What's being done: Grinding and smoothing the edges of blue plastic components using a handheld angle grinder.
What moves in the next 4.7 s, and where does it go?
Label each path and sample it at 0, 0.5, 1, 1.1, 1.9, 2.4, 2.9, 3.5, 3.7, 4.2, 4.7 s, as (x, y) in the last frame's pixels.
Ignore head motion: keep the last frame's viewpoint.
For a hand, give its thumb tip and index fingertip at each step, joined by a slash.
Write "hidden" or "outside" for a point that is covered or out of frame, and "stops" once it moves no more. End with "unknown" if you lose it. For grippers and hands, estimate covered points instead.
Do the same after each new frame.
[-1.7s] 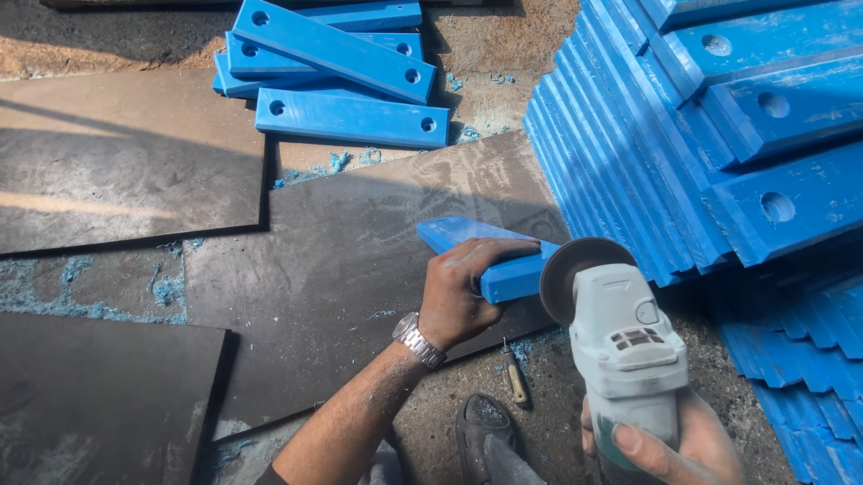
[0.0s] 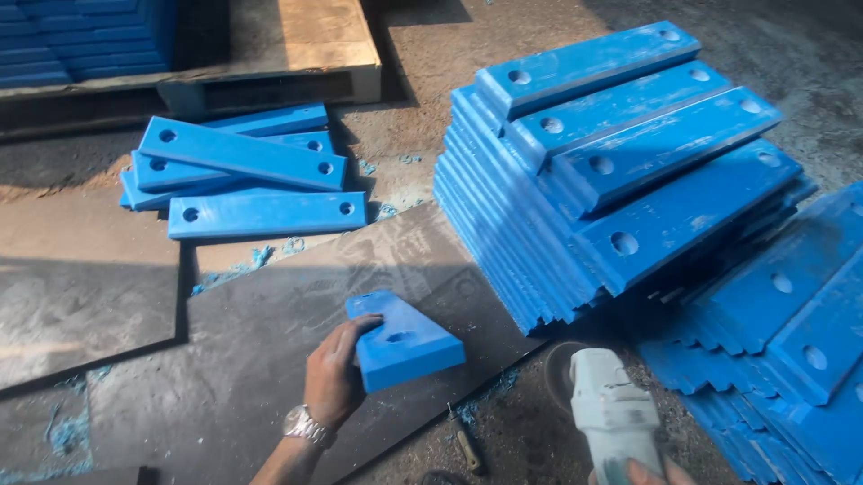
grey and green angle grinder: hidden hidden (533, 401) (518, 386) (436, 372) (410, 374) (491, 389) (456, 422) (510, 439) (556, 432) (541, 420)
blue plastic plate with two holes: (402, 339) (353, 354) (357, 367) (355, 367) (416, 367) (422, 374) (414, 393) (425, 392) (426, 391) (422, 400) (423, 400)
left hand: (380, 354)/(376, 318) (389, 343)/(394, 311) (392, 377)/(419, 342) (359, 385)/(392, 349) (312, 430)/(313, 399) (326, 441)/(325, 402) (335, 462)/(330, 419) (330, 477)/(313, 406) (330, 479)/(314, 409) (331, 478)/(310, 415) (336, 472)/(316, 407)

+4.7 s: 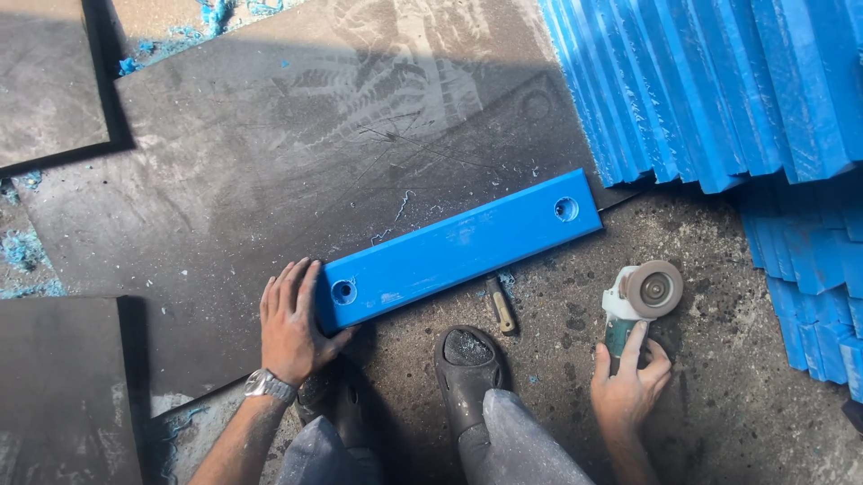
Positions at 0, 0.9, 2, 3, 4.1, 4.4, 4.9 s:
grey and green angle grinder: (634, 313) (618, 332) stops
blue plastic plate with two holes: (456, 251) (355, 262) (340, 262) (348, 262) (394, 218) (392, 221) (395, 214)
small wooden-handled deburring knife: (500, 306) (526, 265) (510, 219) (542, 220) (355, 238) (369, 261) (399, 249)
left hand: (349, 329)/(312, 261) (326, 318)/(300, 244) (392, 289)/(356, 222) (298, 324)/(256, 260) (344, 296)/(299, 234) stops
right hand: (595, 349)/(640, 322) (532, 282)/(536, 265) (504, 222)/(533, 227) (553, 235)/(550, 226) (357, 244)/(367, 230) (378, 270)/(389, 267) (341, 244)/(346, 232)

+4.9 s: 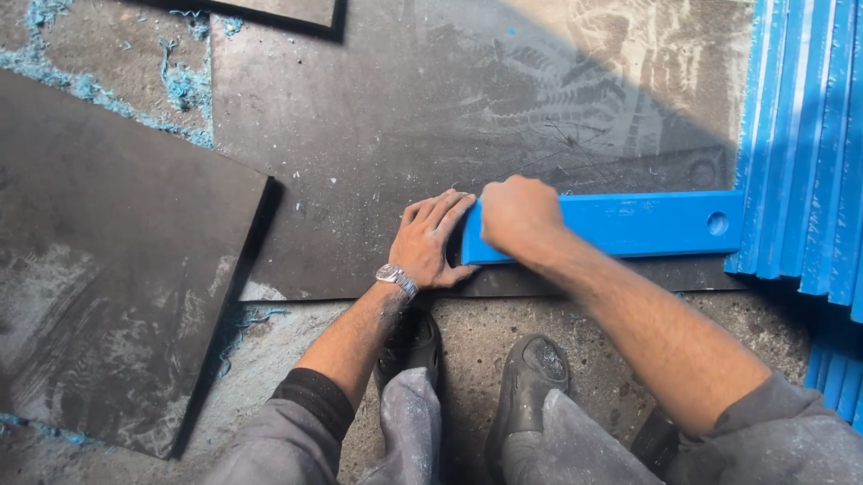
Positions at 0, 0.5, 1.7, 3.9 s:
blue plastic plate with two holes: (604, 225) (605, 224) (593, 266) outside
small wooden-handled deburring knife: (548, 252) (582, 255) (613, 315) hidden
left hand: (474, 267)/(468, 198) (476, 269)/(472, 194) (505, 346)/(533, 273) (578, 356)/(582, 323)
right hand: (496, 222)/(501, 213) (594, 266)/(587, 269) (625, 271)/(609, 286) unknown

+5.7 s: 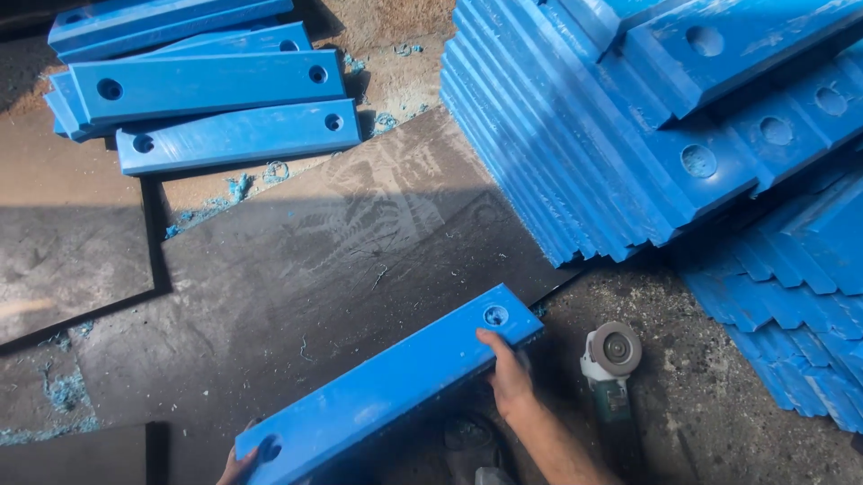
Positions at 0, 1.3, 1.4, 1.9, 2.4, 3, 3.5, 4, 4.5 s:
grey and green angle grinder: (611, 380) (583, 395) (564, 395) (542, 358) (554, 335) (513, 346) (499, 348) (404, 383) (415, 385)
blue plastic plate with two holes: (388, 387) (364, 336) (375, 334) (371, 349) (371, 350) (370, 349) (368, 350) (370, 347) (354, 350)
left hand: (243, 461)/(247, 440) (292, 397)/(248, 370) (321, 393)/(289, 355) (336, 386)/(335, 359) (333, 387)/(334, 359) (334, 388)/(335, 359) (332, 386)/(332, 362) (303, 395)/(306, 371) (264, 422)/(271, 386)
right hand: (485, 334)/(488, 329) (573, 431)/(598, 417) (568, 432)/(570, 419) (557, 403)/(547, 368) (558, 365)/(554, 342) (516, 385)/(516, 357) (501, 383)/(502, 359) (422, 427)/(424, 396) (431, 430)/(429, 403)

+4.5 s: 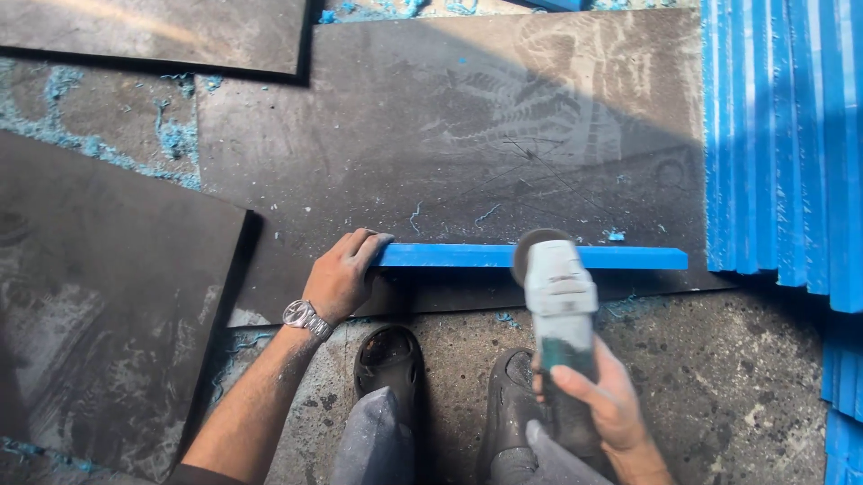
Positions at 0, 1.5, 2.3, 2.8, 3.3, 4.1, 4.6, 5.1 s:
grey and green angle grinder: (561, 321) (454, 309) (398, 305) (426, 313) (433, 309) (405, 309) (649, 332) (550, 334)
left hand: (367, 268)/(388, 238) (359, 267)/(366, 237) (364, 266)/(365, 235) (361, 267)/(366, 236) (361, 267)/(367, 237) (359, 266)/(362, 236) (357, 267)/(364, 238) (366, 276)/(385, 243)
right hand: (560, 372)/(549, 336) (461, 359)/(457, 320) (409, 352)/(411, 317) (441, 349)/(429, 323) (441, 358)/(438, 324) (416, 344)/(410, 321) (664, 356)/(635, 340) (576, 374)/(551, 342)

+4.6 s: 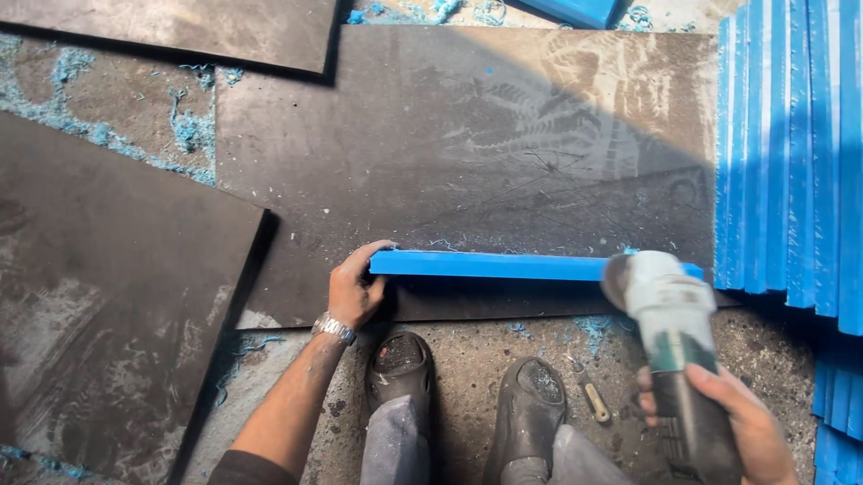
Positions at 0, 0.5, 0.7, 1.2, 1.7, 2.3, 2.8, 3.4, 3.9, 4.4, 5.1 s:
grey and green angle grinder: (673, 344) (581, 345) (660, 354) (710, 393) (641, 393) (663, 393) (759, 424) (821, 463) (815, 465) (810, 463) (692, 451)
blue plastic plate with two holes: (534, 267) (535, 270) (533, 272) (524, 276) (535, 282) (528, 243) (772, 296) (671, 307) (643, 293) (646, 291) (634, 286)
left hand: (381, 272)/(390, 243) (391, 281)/(411, 249) (393, 281)/(416, 250) (398, 296)/(419, 258) (404, 296)/(428, 259) (403, 249)/(384, 214) (685, 320)/outside (629, 342)/(720, 319) (621, 335)/(691, 302) (625, 339)/(693, 302) (630, 345)/(701, 309)
right hand: (691, 368)/(657, 351) (611, 385)/(578, 352) (681, 395)/(644, 365) (708, 427)/(679, 389) (637, 432)/(618, 402) (655, 439)/(622, 408) (718, 473)/(708, 401) outside/(737, 451) outside/(719, 467) outside/(709, 466) outside/(662, 451)

